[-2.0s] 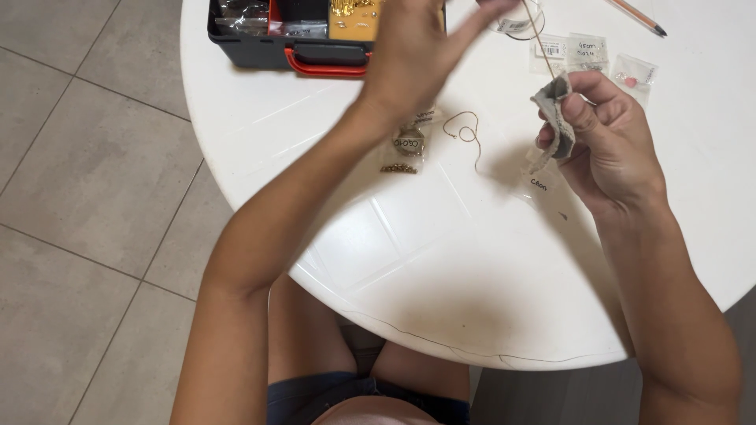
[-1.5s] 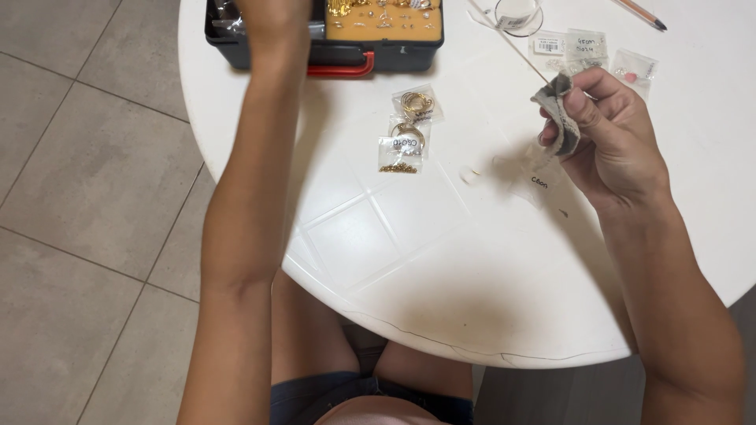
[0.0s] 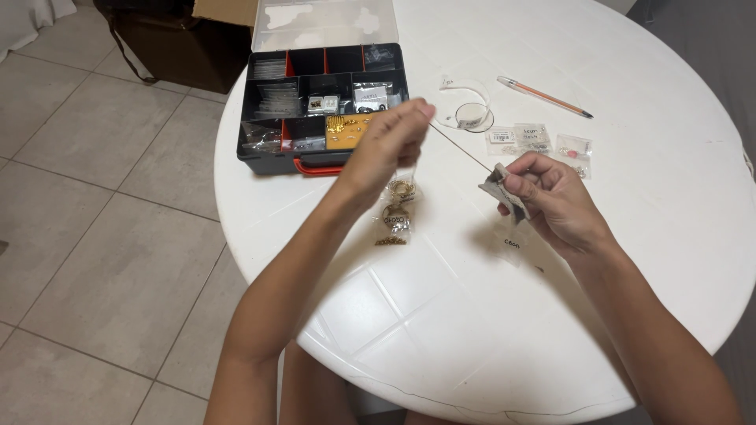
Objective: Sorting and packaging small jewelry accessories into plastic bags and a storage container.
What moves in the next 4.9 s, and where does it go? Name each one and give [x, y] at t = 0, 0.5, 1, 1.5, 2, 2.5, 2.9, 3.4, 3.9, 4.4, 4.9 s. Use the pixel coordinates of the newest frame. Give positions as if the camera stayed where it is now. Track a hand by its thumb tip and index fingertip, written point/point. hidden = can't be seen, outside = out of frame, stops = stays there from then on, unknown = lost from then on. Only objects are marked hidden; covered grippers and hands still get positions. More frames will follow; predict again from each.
thin gold chain necklace: [461, 148] [442, 151] [480, 184] [473, 212] [467, 178] [477, 169] [474, 239] [455, 214] [453, 200] [445, 147] [403, 104]
grey polishing cloth: [503, 194] [508, 177] [551, 138] [487, 190] [488, 189] [520, 165] [499, 158] [478, 201] [472, 201] [480, 195] [546, 147]
left hand: [430, 108]/[427, 138] [414, 102]/[399, 129] [471, 171]/[478, 176] [492, 170]/[500, 145] [466, 147]/[472, 148] [455, 151]/[459, 151] [494, 207]/[500, 204] [487, 179]/[479, 172] [472, 165]/[481, 158] [359, 81]/[358, 81] [172, 62]/[175, 56]
right hand: [506, 178]/[504, 175] [516, 160]/[512, 159] [573, 128]/[570, 118] [512, 167]/[502, 157] [493, 188]/[482, 171] [521, 155]/[522, 152] [524, 153]/[500, 154] [491, 188]/[484, 195] [478, 202]/[471, 192] [486, 196]/[486, 186] [551, 146]/[556, 134]

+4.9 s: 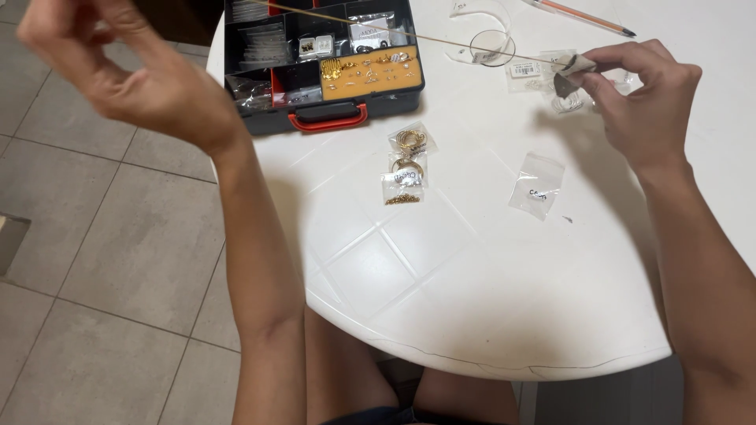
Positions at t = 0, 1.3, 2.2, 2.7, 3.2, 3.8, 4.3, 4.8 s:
thin gold chain necklace: [396, 31] [481, 138] [498, 135] [507, 157] [472, 148] [485, 155] [502, 147] [502, 157]
grey polishing cloth: [572, 74] hidden [600, 124] stops
left hand: outside [468, 128]/[465, 123] [500, 124]/[498, 114] [506, 144]/[510, 129] [435, 126]/[438, 131] [501, 145]/[497, 139] [512, 135]/[522, 136] [509, 134]/[516, 122]
right hand: [578, 72]/[584, 57] [556, 118]/[551, 116] [500, 146]/[497, 114] [512, 116]/[516, 109] [508, 148]/[508, 143] [503, 143]/[506, 138] [527, 124]/[531, 112] [540, 124]/[533, 144]

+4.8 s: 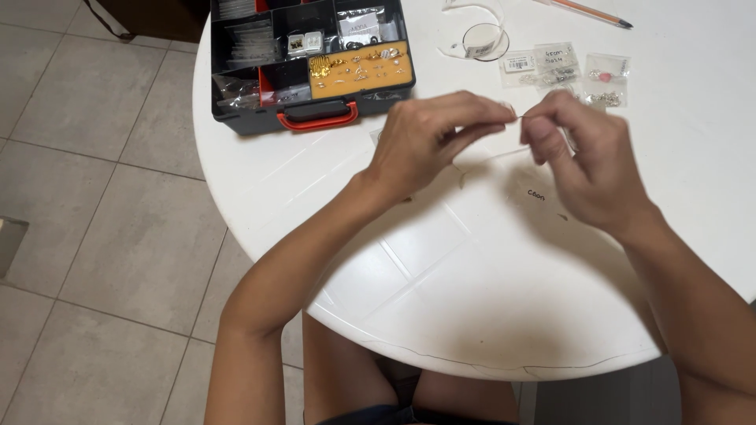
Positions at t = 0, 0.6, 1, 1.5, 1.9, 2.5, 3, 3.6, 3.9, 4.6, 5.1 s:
thin gold chain necklace: [496, 155] [521, 138] [496, 118] [484, 116] [536, 151] [543, 153] [528, 141] [504, 109] [527, 134] [509, 109] [494, 125]
left hand: [503, 130]/[510, 118] [513, 137]/[518, 133] [463, 78]/[480, 77] [470, 77]/[485, 68] [523, 162]/[532, 161] [523, 163]/[534, 162] [519, 157]/[524, 146] [500, 124]/[507, 113] [516, 146]/[519, 144] [498, 125]/[512, 112] [495, 141]/[492, 131]
right hand: [534, 119]/[528, 141] [541, 127]/[534, 151] [539, 129]/[541, 152] [494, 165]/[497, 172] [581, 95]/[575, 121] [568, 116]/[562, 134] [556, 129]/[549, 140] [506, 160]/[506, 169] [571, 100]/[561, 122] [505, 135]/[517, 141] [497, 125]/[501, 103]

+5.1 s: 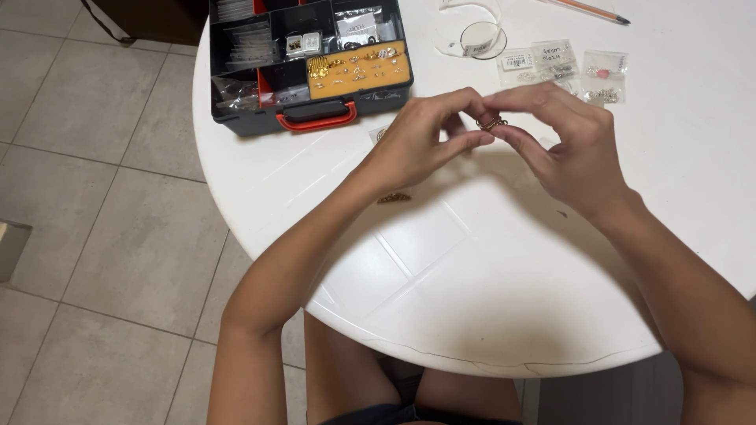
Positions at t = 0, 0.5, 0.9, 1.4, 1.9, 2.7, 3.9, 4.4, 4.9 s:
thin gold chain necklace: [491, 123] [503, 112] [556, 64] [569, 74] [498, 113] [495, 119] [504, 111] [533, 124] [525, 101]
small clear zip bag with handwritten code: [547, 181] [547, 181] [549, 180] [460, 68] [484, 83] [479, 95] [504, 116] [532, 122] [517, 98]
left hand: [492, 139]/[489, 129] [494, 117]/[498, 102] [530, 216]/[522, 202] [464, 84]/[437, 75] [485, 99]/[456, 87] [467, 106]/[476, 101] [483, 124]/[479, 139] [492, 132]/[512, 121] [467, 98]/[461, 80]
right hand: [494, 123]/[498, 101] [505, 101]/[512, 99] [562, 62]/[570, 55] [577, 73]/[583, 63] [505, 118]/[508, 106] [506, 108]/[506, 111] [508, 103]/[513, 105] [572, 69]/[519, 81] [546, 97]/[538, 101]

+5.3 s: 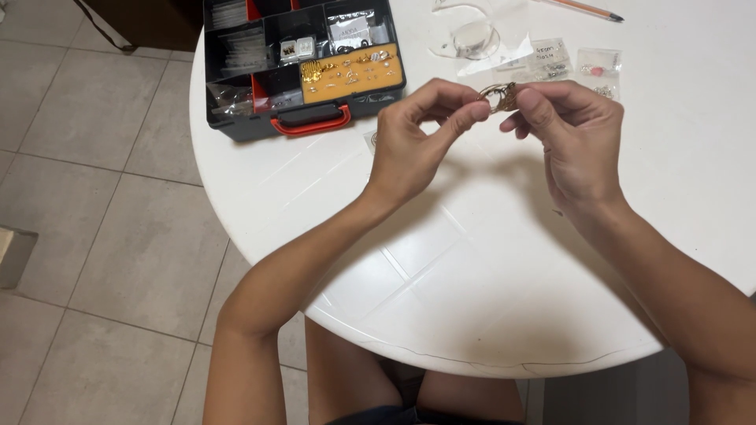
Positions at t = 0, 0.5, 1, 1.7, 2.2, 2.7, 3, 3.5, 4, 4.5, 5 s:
thin gold chain necklace: [499, 98] [490, 113] [486, 113] [481, 112] [669, 66] [650, 71] stops
small clear zip bag with handwritten code: [508, 80] [501, 98] [507, 117] [483, 109] [668, 62] [650, 67] stops
small clear zip bag with dark label: [382, 140] [382, 140] [382, 140] [382, 140] [382, 140] [382, 140] [382, 140] [490, 94] [482, 116] [481, 125] [511, 113]
thin gold chain with loops: [382, 140] [382, 140] [382, 140] [382, 140] [382, 140] [382, 140] [382, 140] [493, 94] [485, 122] [485, 134] [514, 116]
left hand: [486, 112]/[481, 110] [475, 107]/[477, 84] [481, 116]/[488, 108] [469, 101]/[466, 105] [433, 68]/[424, 57] [373, 40]/[374, 44] [391, 47]/[391, 48] [453, 96]/[451, 83] [482, 114]/[475, 97] [479, 112]/[465, 105] [481, 126]/[484, 126]
right hand: [522, 95]/[516, 95] [522, 93]/[535, 63] [497, 110]/[502, 102] [502, 105]/[503, 101] [695, 40]/[687, 39] [432, 147]/[428, 127] [410, 151]/[404, 140] [509, 104]/[509, 99] [509, 103]/[507, 103] [497, 114]/[503, 115] [523, 90]/[526, 90]

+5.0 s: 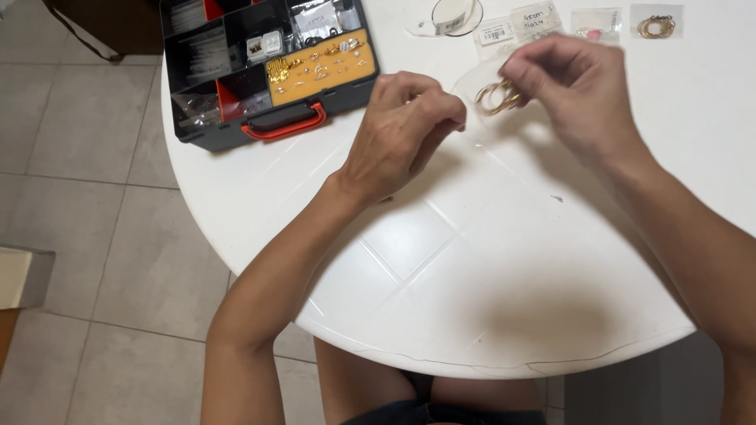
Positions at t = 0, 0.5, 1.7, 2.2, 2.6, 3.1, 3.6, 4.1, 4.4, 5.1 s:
grey polishing cloth: [568, 98] [568, 98] [568, 98] [568, 98] [568, 98] [568, 98] [588, 55] [487, 122] [450, 129] [421, 196]
small clear zip bag with dark label: [490, 97] [458, 100] [468, 113] [486, 99] [513, 115] [537, 129] [537, 129] hidden hidden hidden
thin gold chain with loops: [497, 97] [458, 102] hidden [466, 141] [466, 141] [467, 145] [427, 125] [430, 201] [433, 178] [445, 213]
left hand: [457, 115]/[460, 115] [474, 111]/[444, 99] [460, 107]/[465, 103] [475, 112]/[474, 84] [461, 123]/[464, 116] [457, 134]/[456, 138] [429, 82]/[424, 77] [472, 147]/[466, 145] [435, 114]/[428, 114] [452, 116]/[455, 124]
right hand: [506, 66]/[509, 65] [475, 102]/[475, 105] [476, 105]/[497, 109] [526, 76]/[537, 88] unknown

